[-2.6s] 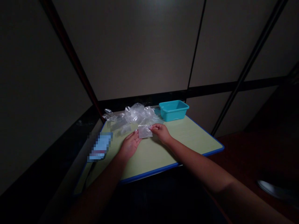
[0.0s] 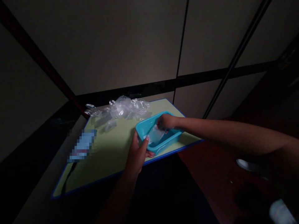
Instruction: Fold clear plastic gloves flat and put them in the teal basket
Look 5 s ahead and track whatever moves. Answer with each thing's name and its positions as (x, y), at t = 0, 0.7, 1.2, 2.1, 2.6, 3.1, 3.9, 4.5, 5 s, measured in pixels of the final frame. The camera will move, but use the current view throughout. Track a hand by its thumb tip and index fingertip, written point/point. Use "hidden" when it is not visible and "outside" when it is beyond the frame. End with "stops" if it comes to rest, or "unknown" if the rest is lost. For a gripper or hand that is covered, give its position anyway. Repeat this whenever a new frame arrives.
folded clear plastic glove: (156, 134) (152, 137) (150, 138) (149, 139) (150, 138) (150, 138) (150, 138) (164, 111) hidden
teal plastic basket: (159, 133) (158, 132) (158, 132) (159, 132) (159, 133) (159, 134) (161, 134) (172, 110) (163, 103)
left hand: (148, 136)/(139, 129) (148, 139)/(139, 132) (148, 139)/(139, 132) (146, 139)/(137, 132) (147, 142)/(136, 134) (147, 141)/(136, 135) (146, 154)/(144, 147) (134, 132)/(131, 124) (119, 125)/(114, 121)
right hand: (157, 128)/(158, 129) (151, 134)/(155, 134) (152, 135)/(155, 135) (159, 145)/(151, 147) (158, 147)/(150, 150) unknown

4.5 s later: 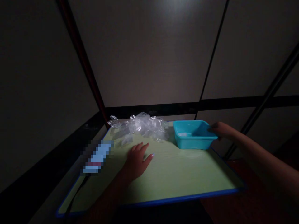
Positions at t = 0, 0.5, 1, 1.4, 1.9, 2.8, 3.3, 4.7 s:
teal plastic basket: (194, 134) (183, 124) stops
clear plastic glove: hidden hidden hidden (152, 125) (148, 122) (143, 145) (141, 152) (147, 148)
left hand: (151, 154)/(149, 144) (135, 140)/(131, 135) (138, 141)/(135, 135) (136, 140)/(135, 134) (136, 137)/(135, 133) (142, 136)/(140, 140) (147, 141)/(144, 143) (147, 142)/(143, 143)
right hand: (207, 130)/(212, 134) (193, 119)/(197, 125) (153, 117)/(155, 116) (144, 129)/(147, 126) (145, 117)/(147, 119) (150, 139)/(151, 147) (144, 150)/(142, 151) (153, 138)/(153, 140)

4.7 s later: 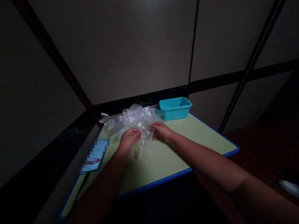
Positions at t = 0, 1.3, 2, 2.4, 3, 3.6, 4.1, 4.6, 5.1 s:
clear plastic glove: (144, 136) (145, 141) (150, 138) (151, 134) (154, 148) (156, 142) (152, 144) stops
right hand: (149, 125)/(149, 128) (150, 129)/(150, 118) (156, 116)/(159, 118) (159, 111)/(161, 115) (147, 139)/(144, 132) (149, 125)/(154, 127) (151, 122)/(155, 125) (151, 121)/(155, 123) (153, 121)/(154, 123)

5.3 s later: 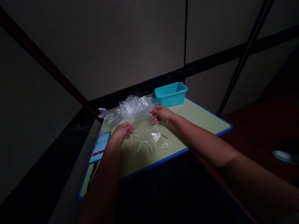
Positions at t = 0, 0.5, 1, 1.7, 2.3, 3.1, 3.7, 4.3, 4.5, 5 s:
clear plastic glove: (149, 136) (153, 134) (153, 138) (152, 135) (157, 139) (153, 140) (151, 143) (149, 145) stops
left hand: (132, 125)/(131, 127) (135, 122)/(135, 124) (140, 125)/(139, 128) (133, 122)/(130, 127) (158, 145)/(153, 127) (150, 148)/(146, 126) (162, 133)/(158, 121) (151, 129)/(146, 122) (145, 128)/(139, 122) (146, 129)/(139, 119)
right hand: (149, 111)/(150, 113) (149, 108)/(152, 113) (147, 121)/(151, 121) (157, 116)/(158, 117) unknown

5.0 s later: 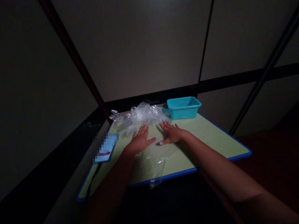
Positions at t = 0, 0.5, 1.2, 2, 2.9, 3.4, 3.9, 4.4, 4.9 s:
clear plastic glove: (154, 154) (155, 155) (153, 153) (154, 150) (150, 151) (149, 151) (151, 149) stops
left hand: (154, 137)/(148, 126) (157, 144)/(150, 131) (157, 150)/(151, 129) (162, 137)/(159, 128) (156, 138)/(152, 132) (143, 146)/(136, 137) (145, 138)/(139, 131) (172, 134)/(164, 127) (159, 133)/(155, 129)
right hand: (160, 146)/(159, 124) (159, 155)/(152, 134) (158, 150)/(154, 128) (154, 150)/(151, 130) (155, 147)/(154, 128) unknown

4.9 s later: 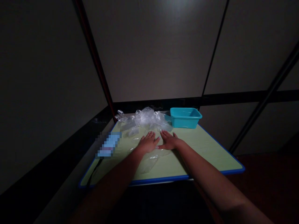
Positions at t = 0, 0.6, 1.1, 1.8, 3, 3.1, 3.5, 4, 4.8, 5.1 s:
left hand: (159, 138)/(156, 134) (149, 136)/(145, 131) (170, 147)/(159, 138) (152, 153)/(143, 145) (167, 140)/(159, 133) (165, 139)/(158, 134) (156, 144)/(149, 136) (145, 144)/(137, 137) (147, 146)/(146, 138) (149, 147)/(147, 138)
right hand: (157, 147)/(160, 132) (156, 145)/(159, 130) (157, 141)/(154, 134) unknown

